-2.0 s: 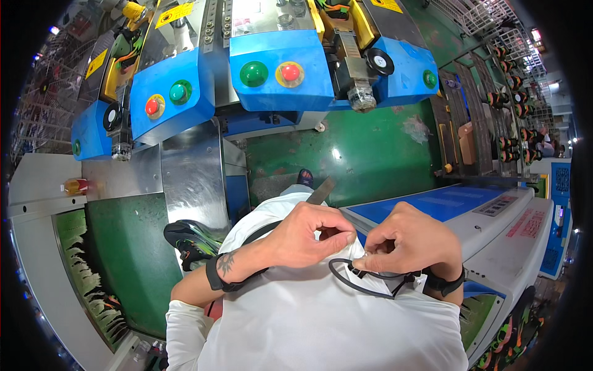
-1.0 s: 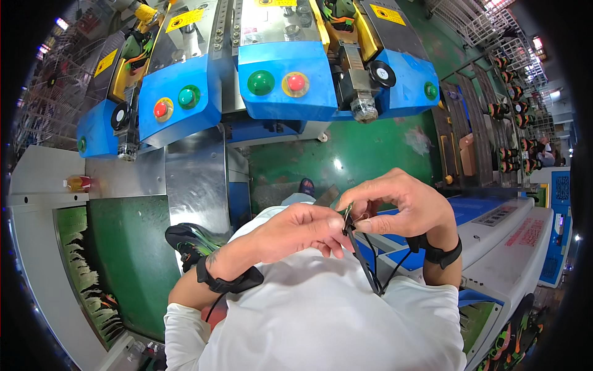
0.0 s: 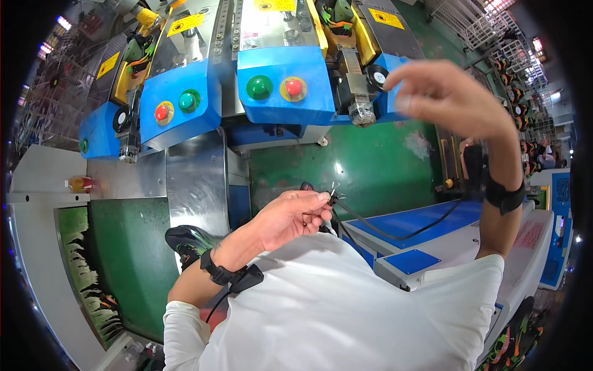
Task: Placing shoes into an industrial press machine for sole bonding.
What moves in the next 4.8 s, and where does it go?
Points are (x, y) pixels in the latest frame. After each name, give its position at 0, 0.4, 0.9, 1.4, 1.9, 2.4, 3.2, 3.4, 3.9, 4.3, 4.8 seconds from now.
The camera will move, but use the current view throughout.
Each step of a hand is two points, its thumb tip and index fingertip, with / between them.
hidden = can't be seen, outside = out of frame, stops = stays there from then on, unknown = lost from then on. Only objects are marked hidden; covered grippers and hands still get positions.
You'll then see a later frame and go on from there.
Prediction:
black binder clip: (333, 198) (328, 200) (331, 199) (330, 193) (329, 196) (357, 224) (374, 260) (375, 258) (373, 251) (372, 253) (374, 276)
left hand: (323, 193)/(326, 205) (318, 194)/(319, 208) (322, 198)/(336, 210) (327, 207)/(332, 210) (320, 201)/(327, 208) (336, 260)/(349, 245) (361, 285)/(367, 273) (360, 287)/(360, 277) (356, 260)/(357, 255) (356, 253)/(358, 250) (353, 250)/(355, 247)
right hand: (405, 106)/(393, 94) (351, 214)/(323, 191) (343, 203)/(344, 200) (328, 208)/(356, 210) (335, 205)/(331, 196) (357, 215)/(374, 227) (372, 247)/(383, 256) (373, 245)/(381, 255) (374, 239)/(390, 250) (370, 242)/(384, 252) (370, 265)/(387, 272)

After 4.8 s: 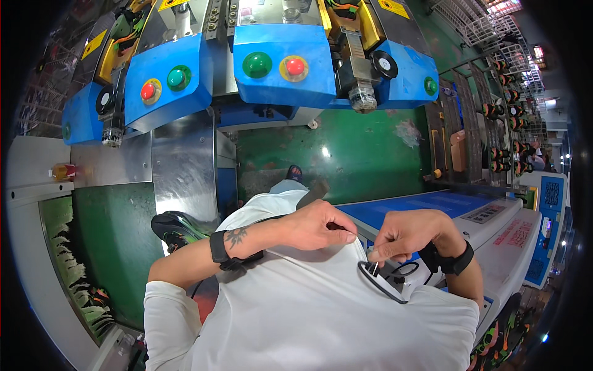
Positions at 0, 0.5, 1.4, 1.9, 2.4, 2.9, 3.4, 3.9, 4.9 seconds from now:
black binder clip: (372, 267) (370, 275) (365, 286) hidden hidden hidden hidden hidden (363, 280)
left hand: (352, 241)/(353, 237) (346, 240)/(346, 236) (336, 253)/(344, 247) (370, 282)/(389, 265) (372, 283)/(379, 279) (355, 281)/(369, 271) (340, 291)/(347, 282) (351, 294)/(363, 283) (354, 290)/(369, 270)
right hand: (370, 257)/(386, 264) (369, 269)/(389, 274) (403, 112)/(401, 124) unknown

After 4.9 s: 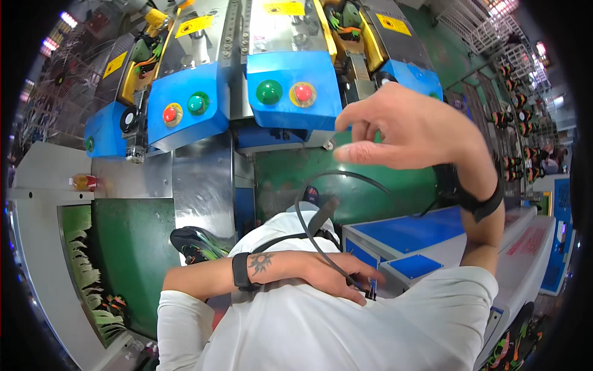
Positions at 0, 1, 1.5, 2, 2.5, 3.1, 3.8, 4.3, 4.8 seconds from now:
black, green and orange sneaker: (197, 246) (197, 246) (197, 246) (202, 252) (200, 260) (202, 258) (205, 256) (205, 256) (209, 252)
black, green and orange sneaker: (145, 54) (145, 54) (145, 54) (145, 54) (145, 54) (154, 56) (112, 273) (208, 293) (192, 282)
left hand: (360, 302)/(377, 284) (365, 252)/(380, 241) (246, 261)/(250, 244) (227, 263)/(205, 261) (213, 274)/(191, 283) (154, 57)/(150, 48) (138, 313)/(129, 309) (229, 295)/(211, 301) (203, 299)/(191, 288)
right hand: (355, 154)/(362, 146) (90, 77)/(99, 72) (267, 213)/(268, 212) (285, 217)/(284, 215) (324, 190)/(326, 190) (323, 210)/(328, 207) (302, 192)/(300, 191) (246, 245)/(234, 218) (230, 260)/(230, 240)

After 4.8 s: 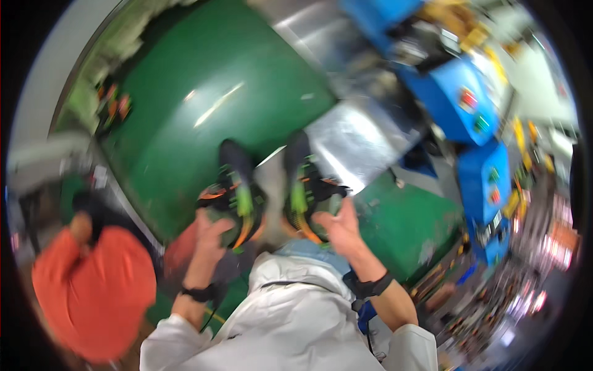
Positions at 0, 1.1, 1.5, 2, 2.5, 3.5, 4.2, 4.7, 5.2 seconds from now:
black, green and orange sneaker: (306, 190) outside outside outside hidden hidden hidden hidden hidden
black, green and orange sneaker: (237, 195) outside outside outside hidden hidden hidden hidden hidden
black, green and orange sneaker: (113, 104) (113, 104) (113, 104) (113, 104) (113, 104) (155, 148) (457, 247) (525, 260) (504, 269)
left hand: (232, 226)/(218, 193) outside outside (322, 308)/(337, 305) (194, 164)/(188, 151) (141, 171)/(129, 170) (425, 256)/(409, 165) (519, 186)/(518, 157) (530, 168)/(532, 170)
right hand: (315, 218)/(325, 194) outside outside outside (312, 201)/(308, 186) (176, 136)/(185, 126) (416, 269)/(424, 218) (502, 284)/(509, 272) (484, 292)/(487, 283)

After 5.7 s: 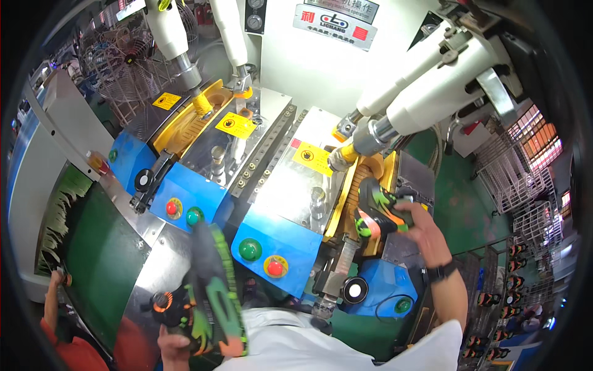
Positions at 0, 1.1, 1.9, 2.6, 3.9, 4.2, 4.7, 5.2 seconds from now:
black, green and orange sneaker: (378, 210) (364, 191) (369, 201) (369, 201) (369, 201) hidden hidden hidden
black, green and orange sneaker: (208, 292) (204, 290) (196, 297) (202, 292) (158, 294) (148, 300) (130, 343) (127, 348)
left hand: (186, 342)/(182, 302) (188, 304)/(191, 288) (180, 308)/(183, 293) (184, 307)/(187, 292) (168, 313)/(157, 294) (141, 307)/(142, 298) (132, 352)/(128, 340) (145, 358)/(131, 352)
right hand: (397, 206)/(391, 204) (372, 201)/(385, 194) (358, 252)/(369, 250) (283, 280)/(287, 258) (195, 331)/(195, 319) (182, 341)/(184, 330) (193, 357)/(193, 347) (128, 318)/(128, 307)

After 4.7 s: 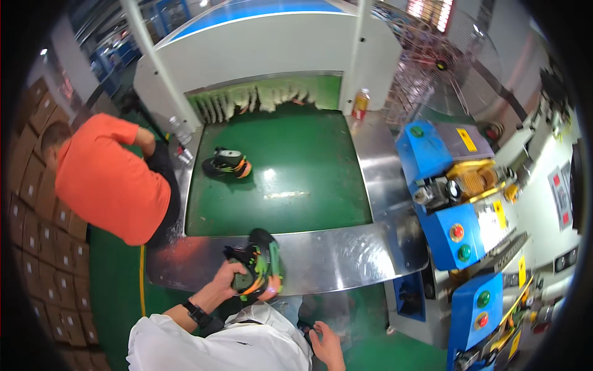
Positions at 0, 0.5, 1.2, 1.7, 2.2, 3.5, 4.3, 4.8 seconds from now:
black, green and orange sneaker: (258, 266) (223, 252) (226, 263) (228, 226) hidden hidden hidden hidden
black, green and orange sneaker: (227, 165) (227, 165) (221, 181) (279, 206) (430, 311) hidden hidden hidden
left hand: (246, 272)/(250, 257) (234, 278)/(221, 258) (236, 287)/(221, 268) (260, 221)/(267, 194) (406, 308)/(417, 277) (398, 319)/(409, 311) unknown
right hand: (312, 331)/(319, 322) (297, 251)/(301, 240) (229, 181)/(242, 173) (292, 245)/(308, 220) (415, 347)/(431, 327) unknown

